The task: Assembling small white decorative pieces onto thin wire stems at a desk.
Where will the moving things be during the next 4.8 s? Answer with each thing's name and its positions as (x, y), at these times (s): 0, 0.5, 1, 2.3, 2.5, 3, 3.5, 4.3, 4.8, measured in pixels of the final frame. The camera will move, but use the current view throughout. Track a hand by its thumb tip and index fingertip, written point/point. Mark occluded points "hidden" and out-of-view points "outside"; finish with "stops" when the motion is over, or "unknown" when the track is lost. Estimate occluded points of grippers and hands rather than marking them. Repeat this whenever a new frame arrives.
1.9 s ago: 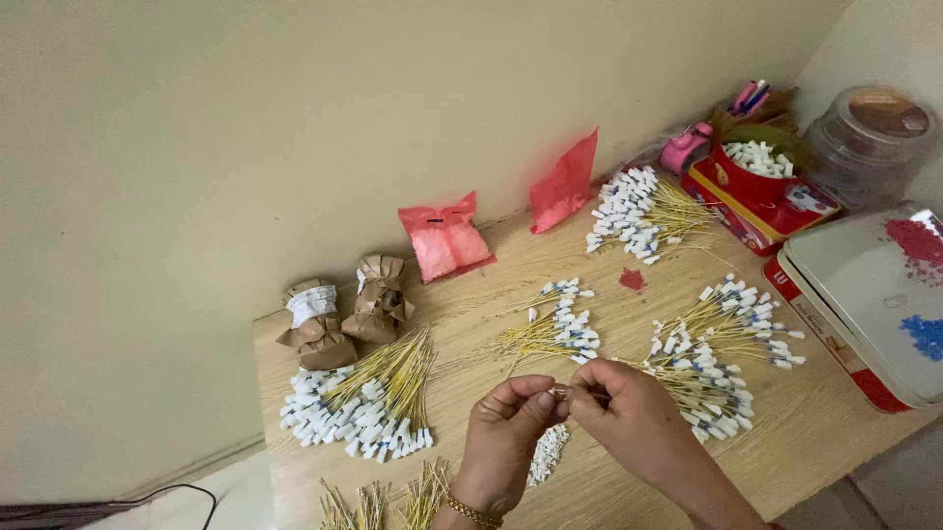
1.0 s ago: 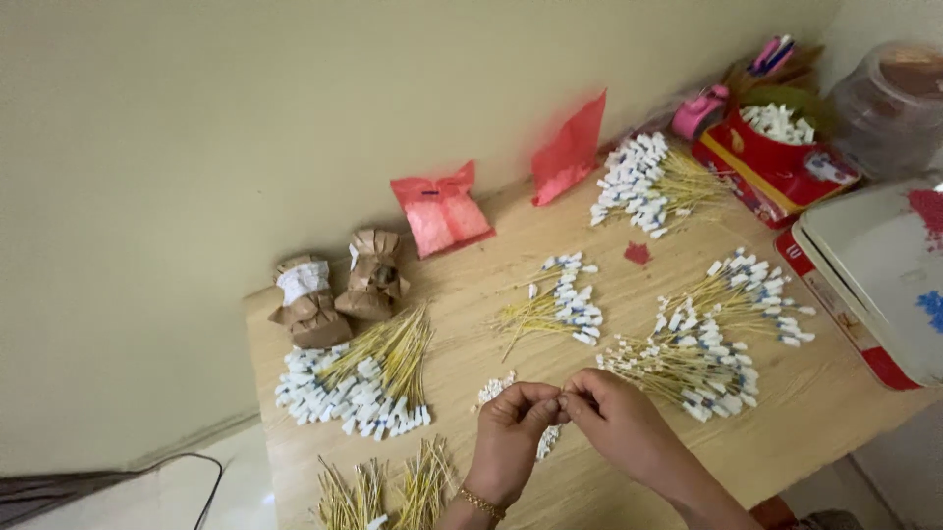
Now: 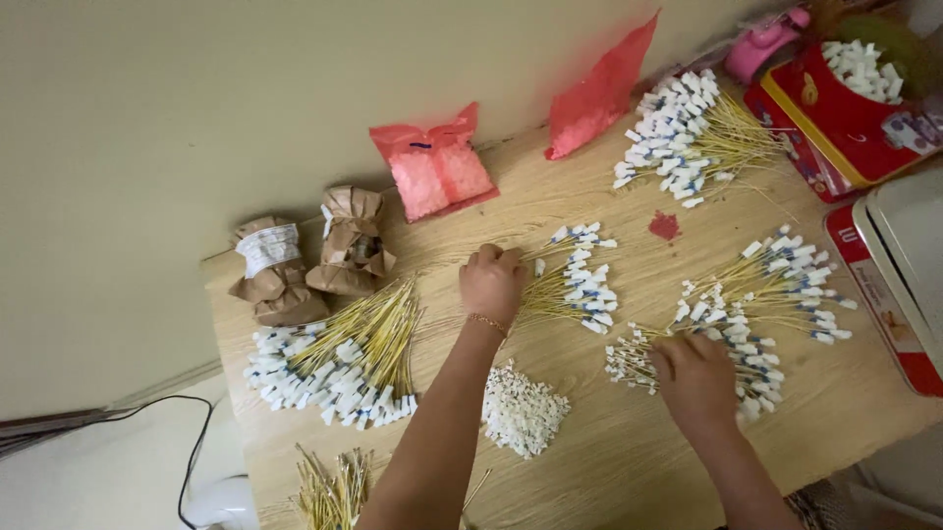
yellow wire stem with white and blue end: hidden (573, 247) (582, 294) (565, 433) (565, 436) (583, 387) (589, 387) (581, 422) (587, 444)
small white piece: hidden hidden hidden hidden hidden hidden hidden (571, 421) (575, 441)
left hand: (521, 269)/(520, 257) (512, 286)/(507, 288) (554, 311)/(543, 270) (550, 451)/(550, 424) (546, 448)/(548, 436) (520, 379)/(519, 363) (532, 365)/(530, 370) (565, 425)/(564, 414) (565, 444)/(564, 435)
right hand: (655, 353)/(657, 344) (595, 250)/(590, 233) (629, 300)/(626, 294) (583, 450)/(569, 435) (581, 452)/(568, 440) (581, 402)/(579, 396) (590, 402)/(590, 401) (585, 441)/(584, 438) (592, 464)/(586, 467)

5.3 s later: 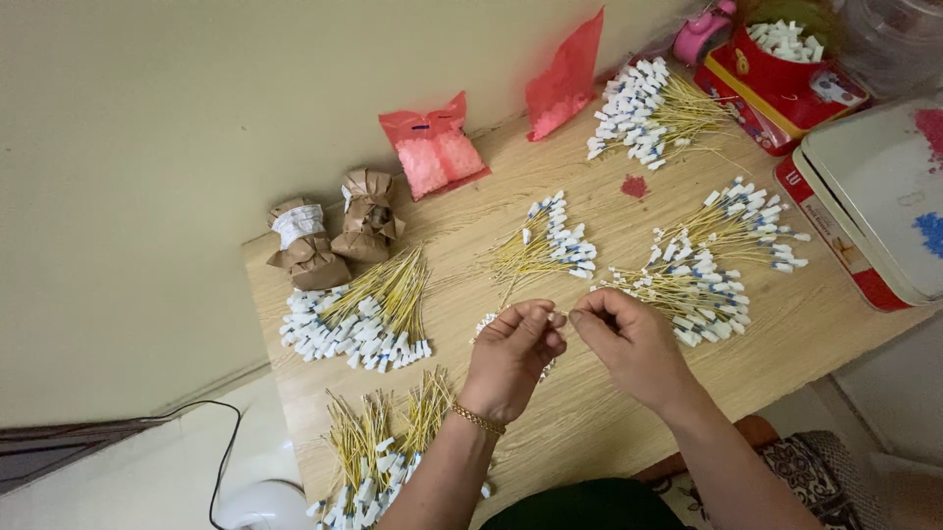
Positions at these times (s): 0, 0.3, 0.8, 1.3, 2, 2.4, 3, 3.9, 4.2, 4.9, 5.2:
yellow wire stem with white and blue end: (569, 315) (564, 312) (570, 312) (568, 313) (570, 311) (568, 309) (568, 306) (556, 303) (555, 301) (563, 309) (632, 299)
left hand: (541, 307)/(551, 305) (533, 306)/(543, 301) (539, 308)/(546, 302) (539, 306)/(547, 305) (544, 314)/(551, 304) (543, 312)/(550, 303) (546, 307)/(551, 300) (533, 301)/(539, 295) (533, 302)/(540, 296) (545, 312)/(550, 303) (503, 326)/(494, 300)
right hand: (578, 321)/(576, 329) (572, 326)/(571, 331) (571, 324)/(574, 328) (567, 326)/(572, 328) (579, 318)/(582, 326) (571, 317)/(574, 323) (574, 314)/(573, 316) (572, 309)/(570, 302) (571, 305)/(570, 298) (570, 316)/(577, 317) (637, 305)/(642, 307)

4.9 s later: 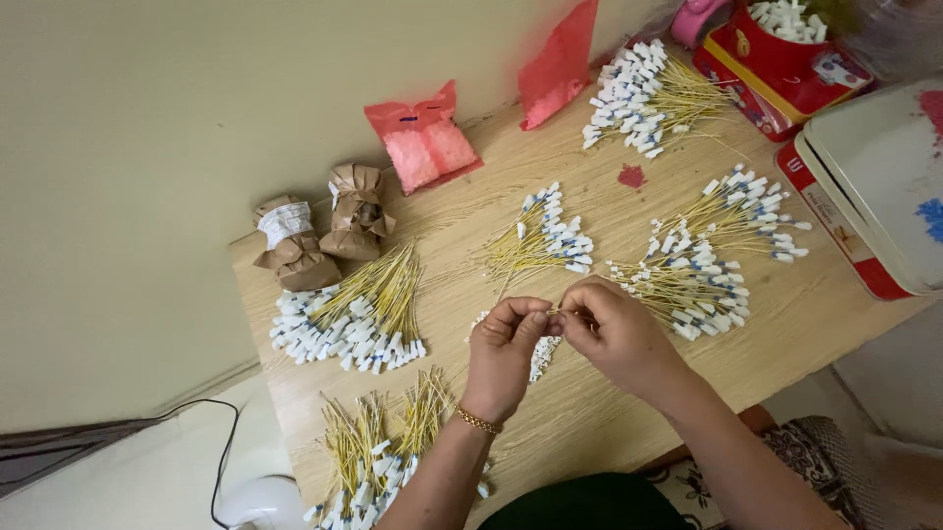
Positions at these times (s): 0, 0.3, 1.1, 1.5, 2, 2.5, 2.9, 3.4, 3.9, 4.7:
yellow wire stem with white and blue end: (557, 311) (628, 295) hidden hidden hidden hidden hidden hidden hidden hidden
yellow wire stem with white and blue end: hidden hidden (543, 241) (548, 268) (560, 303) (545, 320) (543, 315) (551, 301) (562, 309) (556, 322)
left hand: (539, 313)/(544, 304) (497, 326)/(487, 299) (493, 316)/(490, 300) (551, 283)/(544, 262) (525, 321)/(527, 322) (534, 335)/(533, 328) (531, 319)/(533, 317) (532, 308)/(534, 305) (521, 315)/(522, 322) (547, 331)/(544, 316)
right hand: (564, 318)/(571, 319) (633, 301)/(638, 303) (561, 247)/(560, 235) (566, 268)/(557, 256) (604, 310)/(589, 286) (556, 332)/(556, 326) (557, 327)/(553, 324) (569, 309)/(564, 312) (569, 310)/(570, 321) (561, 323)/(561, 335)

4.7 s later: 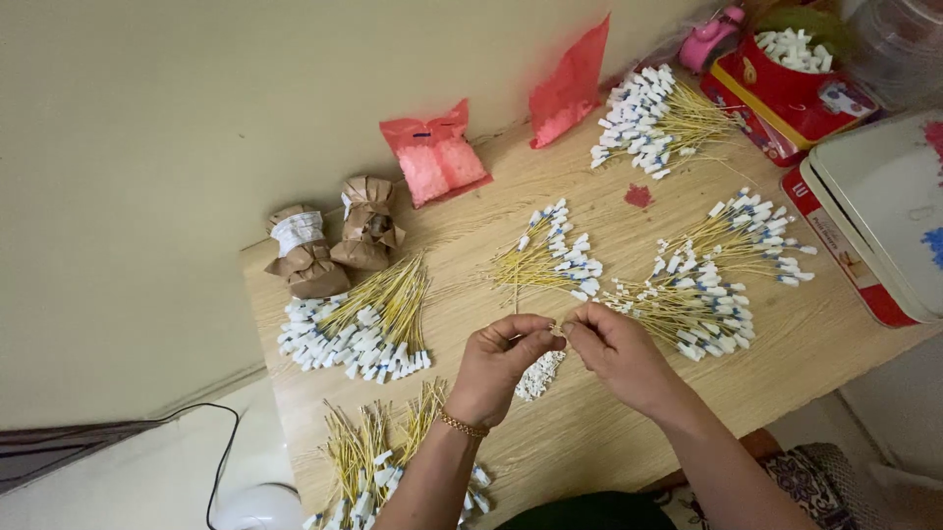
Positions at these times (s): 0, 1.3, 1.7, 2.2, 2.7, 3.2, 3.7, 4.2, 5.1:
yellow wire stem with white and blue end: (564, 328) (569, 330) (570, 333) (581, 339) stops
right hand: (569, 330)/(569, 342) (575, 341)/(572, 345) (572, 351)/(573, 349) (571, 347)/(577, 348) (574, 355)/(578, 352) (575, 352)/(577, 354) stops

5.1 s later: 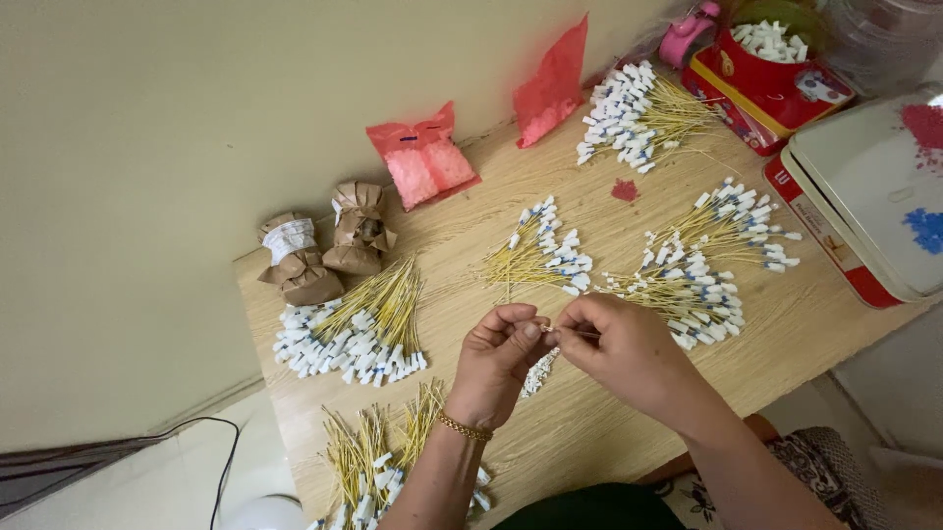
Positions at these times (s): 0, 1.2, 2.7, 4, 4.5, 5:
yellow wire stem with white and blue end: hidden hidden (513, 258) (569, 316) (579, 348) (571, 321)
left hand: (533, 327)/(530, 311) (538, 336)/(534, 314) (495, 337)/(498, 327) (514, 337)/(519, 341) (582, 361)/(581, 357) (515, 340)/(521, 341)
right hand: (563, 338)/(567, 340) (563, 339)/(563, 344) (521, 255)/(512, 249) (648, 298)/(640, 307) (609, 353)/(605, 354) (635, 324)/(632, 303)

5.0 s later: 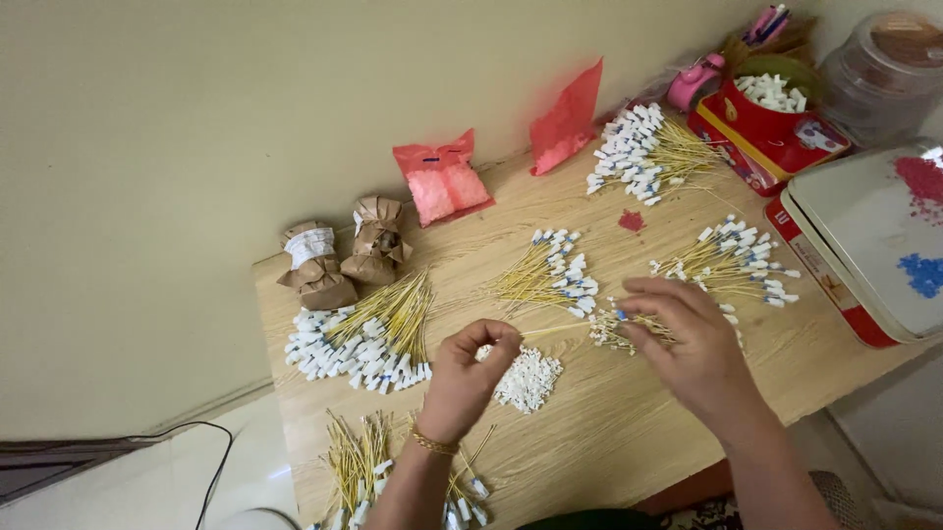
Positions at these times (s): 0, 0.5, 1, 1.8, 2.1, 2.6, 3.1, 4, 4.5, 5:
yellow wire stem with white and blue end: (567, 327) (543, 335) (545, 335) (544, 335) (542, 337) (537, 335) (540, 342) (535, 333) (545, 341) (550, 345)
small white piece: hidden hidden hidden hidden hidden hidden hidden (524, 334) (531, 344) (538, 348)
left hand: (515, 343)/(520, 345) (538, 345)/(542, 345) (531, 344)/(533, 335) (526, 340)/(531, 338) (531, 339)/(532, 333) (528, 340)/(529, 339) (469, 377)/(467, 377) (516, 335)/(520, 324) (521, 348)/(525, 338) (527, 351)/(530, 342)
right hand: (625, 331)/(623, 312) (555, 342)/(547, 338) (559, 344)/(554, 343) (555, 343)/(553, 351) (556, 350)/(554, 352) (545, 344)/(541, 346) (544, 351)/(544, 357) (545, 346)/(545, 352) (549, 354)/(552, 360) (554, 353)/(559, 358)

